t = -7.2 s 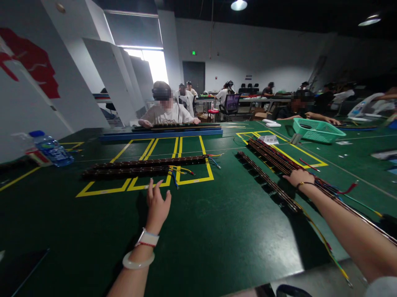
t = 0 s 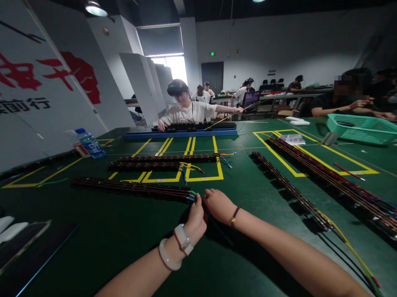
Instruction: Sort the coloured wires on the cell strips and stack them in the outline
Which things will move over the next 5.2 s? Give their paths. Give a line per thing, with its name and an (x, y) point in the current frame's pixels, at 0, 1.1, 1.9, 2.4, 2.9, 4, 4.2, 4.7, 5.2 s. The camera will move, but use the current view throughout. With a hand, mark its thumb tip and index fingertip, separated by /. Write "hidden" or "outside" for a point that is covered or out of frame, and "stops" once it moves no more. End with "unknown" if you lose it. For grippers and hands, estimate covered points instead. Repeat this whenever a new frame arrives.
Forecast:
left hand: (202, 194)/(206, 197) (204, 197)/(206, 201) (205, 195)/(208, 198) (205, 200)/(209, 203) (206, 200)/(208, 196) (208, 202)/(206, 209) (209, 201)/(209, 208) (205, 203)/(206, 205) (207, 205)/(206, 206)
right hand: (206, 203)/(206, 203) (221, 186)/(227, 186) (220, 215)/(204, 208) (198, 180)/(200, 185) (176, 185)/(182, 188) (227, 186)/(228, 188) (226, 186)/(227, 188) (215, 180)/(213, 177) (201, 184)/(196, 193)

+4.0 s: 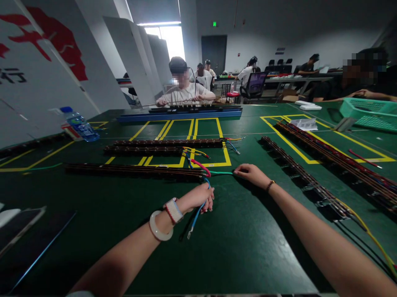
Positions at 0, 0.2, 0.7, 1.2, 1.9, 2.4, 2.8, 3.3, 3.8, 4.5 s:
black cell strip with green, red and blue wires: (141, 172) (142, 172) (141, 173) (141, 174) (142, 172) (134, 174) stops
left hand: (217, 189)/(214, 196) (218, 189)/(218, 196) (213, 190)/(214, 192) (216, 192)/(214, 193) (213, 191)/(214, 193) (208, 186)/(210, 186) (205, 184)/(209, 184) (208, 184)/(211, 186) (207, 186)/(208, 187) (206, 186)/(207, 188)
right hand: (235, 173)/(235, 175) (235, 173)/(235, 175) (226, 166)/(222, 163) (213, 171)/(206, 180) (232, 195)/(224, 179) (223, 195)/(220, 193) (212, 195)/(210, 190) (217, 205)/(224, 194) (229, 189)/(232, 191) (223, 171)/(228, 172)

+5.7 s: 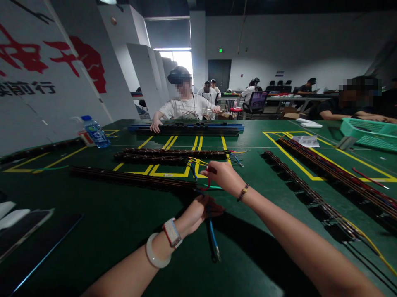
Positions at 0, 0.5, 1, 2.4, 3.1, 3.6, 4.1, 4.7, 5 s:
left hand: (211, 197)/(213, 199) (211, 195)/(213, 200) (210, 197)/(208, 205) (209, 205)/(207, 211) (211, 200)/(210, 204) (213, 199)/(215, 197) (211, 193)/(216, 195) (212, 196)/(213, 199) (212, 196)/(213, 199)
right hand: (202, 173)/(207, 175) (179, 174)/(188, 176) (229, 193)/(228, 192) (213, 190)/(202, 174) (223, 204)/(223, 196) (216, 208)/(222, 207) (223, 203)/(222, 204) (218, 209)/(226, 206) (226, 207)/(227, 198)

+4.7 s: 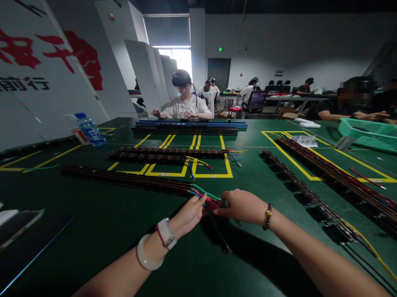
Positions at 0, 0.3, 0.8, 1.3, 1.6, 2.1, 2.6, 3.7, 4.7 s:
left hand: (209, 196)/(211, 199) (209, 197)/(210, 199) (204, 193)/(206, 200) (206, 194)/(205, 201) (206, 194)/(207, 197) (206, 197)/(208, 201) (207, 199)/(209, 201) (207, 199)/(202, 211) (209, 206)/(206, 211)
right hand: (215, 210)/(224, 206) (223, 208)/(225, 198) (228, 184)/(227, 184) (225, 188)/(223, 184) (213, 220)/(203, 209) (201, 178)/(202, 181) (183, 177)/(186, 181) (225, 184)/(221, 183) (209, 190)/(208, 202)

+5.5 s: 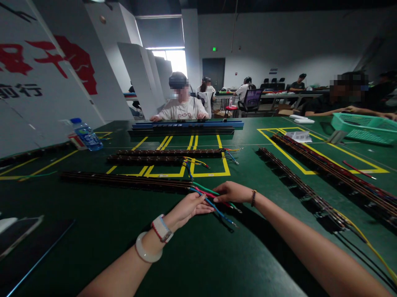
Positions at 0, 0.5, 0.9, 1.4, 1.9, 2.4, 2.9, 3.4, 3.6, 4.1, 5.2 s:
black cell strip with green, red and blue wires: (133, 181) (133, 181) (131, 181) (131, 182) (130, 182) (131, 181) (132, 181) (129, 179) (129, 176) (125, 174) (134, 176)
left hand: (208, 195)/(208, 199) (206, 194)/(209, 194) (208, 195)/(210, 196) (208, 195)/(210, 197) (205, 192)/(208, 195) (204, 193)/(205, 197) (204, 193)/(207, 196) (204, 193)/(210, 192) (205, 196)/(208, 192) (206, 193)/(208, 196) (204, 193)/(200, 208)
right hand: (215, 203)/(211, 200) (216, 201)/(214, 200) (214, 203)/(208, 199) (222, 214)/(212, 214) (218, 184)/(216, 185) (226, 176)/(227, 176) (228, 190)/(219, 180) (213, 193)/(210, 191) (209, 182)/(208, 181) (185, 178)/(188, 181) (229, 175)/(224, 184)

